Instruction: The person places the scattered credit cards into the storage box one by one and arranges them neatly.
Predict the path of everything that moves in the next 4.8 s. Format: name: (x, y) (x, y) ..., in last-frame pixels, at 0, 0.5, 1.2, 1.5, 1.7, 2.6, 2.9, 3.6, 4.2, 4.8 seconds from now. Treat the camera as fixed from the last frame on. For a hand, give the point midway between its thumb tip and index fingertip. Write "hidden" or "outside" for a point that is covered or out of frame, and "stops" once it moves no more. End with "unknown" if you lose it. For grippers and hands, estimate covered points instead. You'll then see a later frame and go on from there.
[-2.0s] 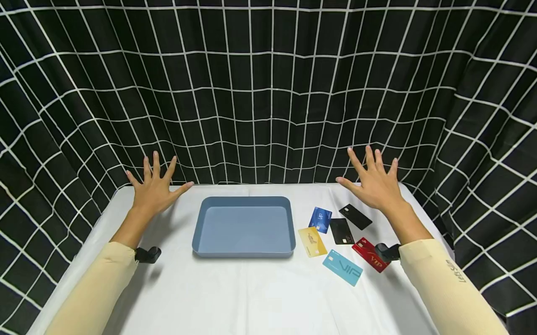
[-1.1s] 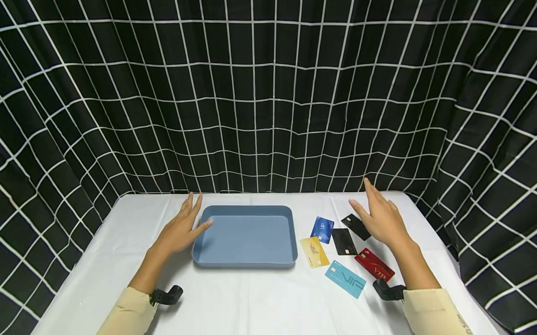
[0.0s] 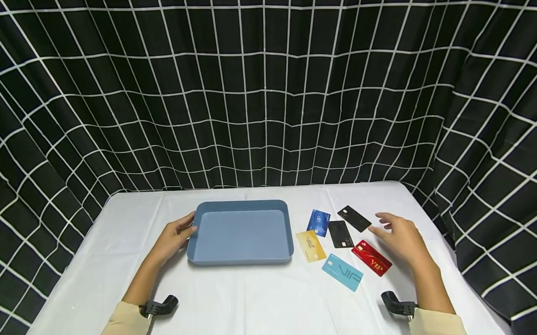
red VIP card: (371, 258) (371, 258) (370, 256) (369, 257) (370, 256) (371, 256) (372, 256) (374, 249) (365, 230) (347, 224)
right hand: (375, 216) (378, 233) (376, 250) (375, 250) (375, 250) (377, 250) (380, 251) (381, 241) (374, 223) (358, 215)

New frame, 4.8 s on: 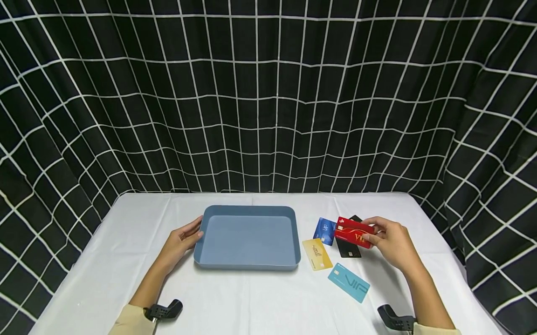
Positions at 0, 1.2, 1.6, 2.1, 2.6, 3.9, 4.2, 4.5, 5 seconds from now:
red VIP card: (355, 233) (321, 227) (307, 227) (287, 224) (273, 225) (244, 225) (237, 225) (234, 225) (229, 225)
right hand: (366, 224) (335, 217) (322, 216) (304, 214) (290, 214) (263, 212) (256, 213) (253, 213) (249, 214)

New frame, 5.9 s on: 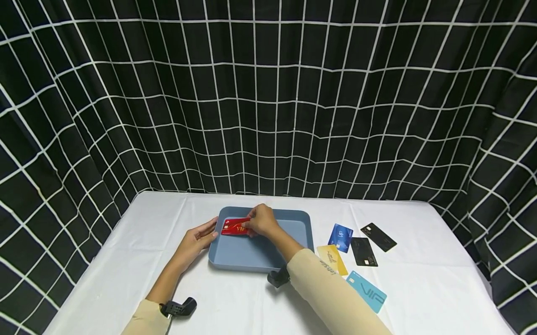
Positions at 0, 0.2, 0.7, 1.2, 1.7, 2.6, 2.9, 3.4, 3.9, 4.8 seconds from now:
right hand: (258, 218) (259, 219) (260, 219) (259, 218) (260, 219) (270, 215) (277, 214) (300, 217) (326, 221) (359, 226)

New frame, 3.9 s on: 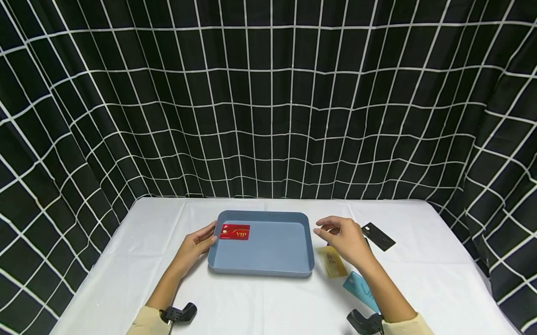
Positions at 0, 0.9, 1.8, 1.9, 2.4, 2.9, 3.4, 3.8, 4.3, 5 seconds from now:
black card: (362, 252) (362, 252) (361, 250) (361, 250) (361, 247) (363, 249) (364, 238) (361, 227) (356, 221) (330, 222)
right hand: (323, 222) (357, 226) (366, 245) (366, 245) (366, 245) (374, 245) (377, 239) (374, 224) (369, 214) (345, 213)

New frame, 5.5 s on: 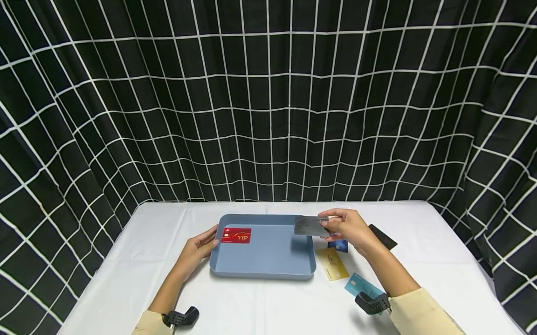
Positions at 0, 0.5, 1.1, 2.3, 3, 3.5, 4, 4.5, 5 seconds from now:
black card: (311, 226) (296, 225) (280, 230) (267, 234) stops
right hand: (327, 215) (313, 214) (296, 218) (285, 221) (285, 218) (287, 216) (289, 217) (292, 216) (306, 218)

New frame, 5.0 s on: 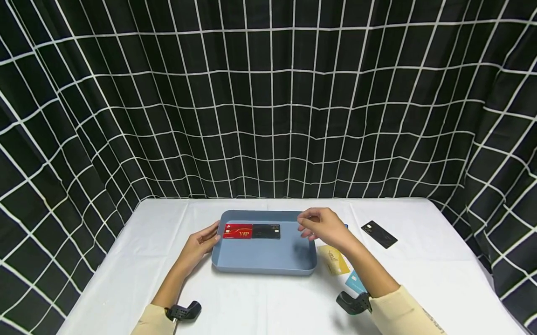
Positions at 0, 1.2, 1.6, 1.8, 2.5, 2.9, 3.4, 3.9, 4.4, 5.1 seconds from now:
gold card: (334, 260) (334, 260) (332, 258) (333, 257) (333, 255) (338, 252) (335, 237) (323, 230) (316, 227) (293, 225)
right hand: (307, 215) (341, 249) (340, 256) (339, 255) (341, 252) (350, 244) (349, 230) (338, 219) (330, 214) (309, 212)

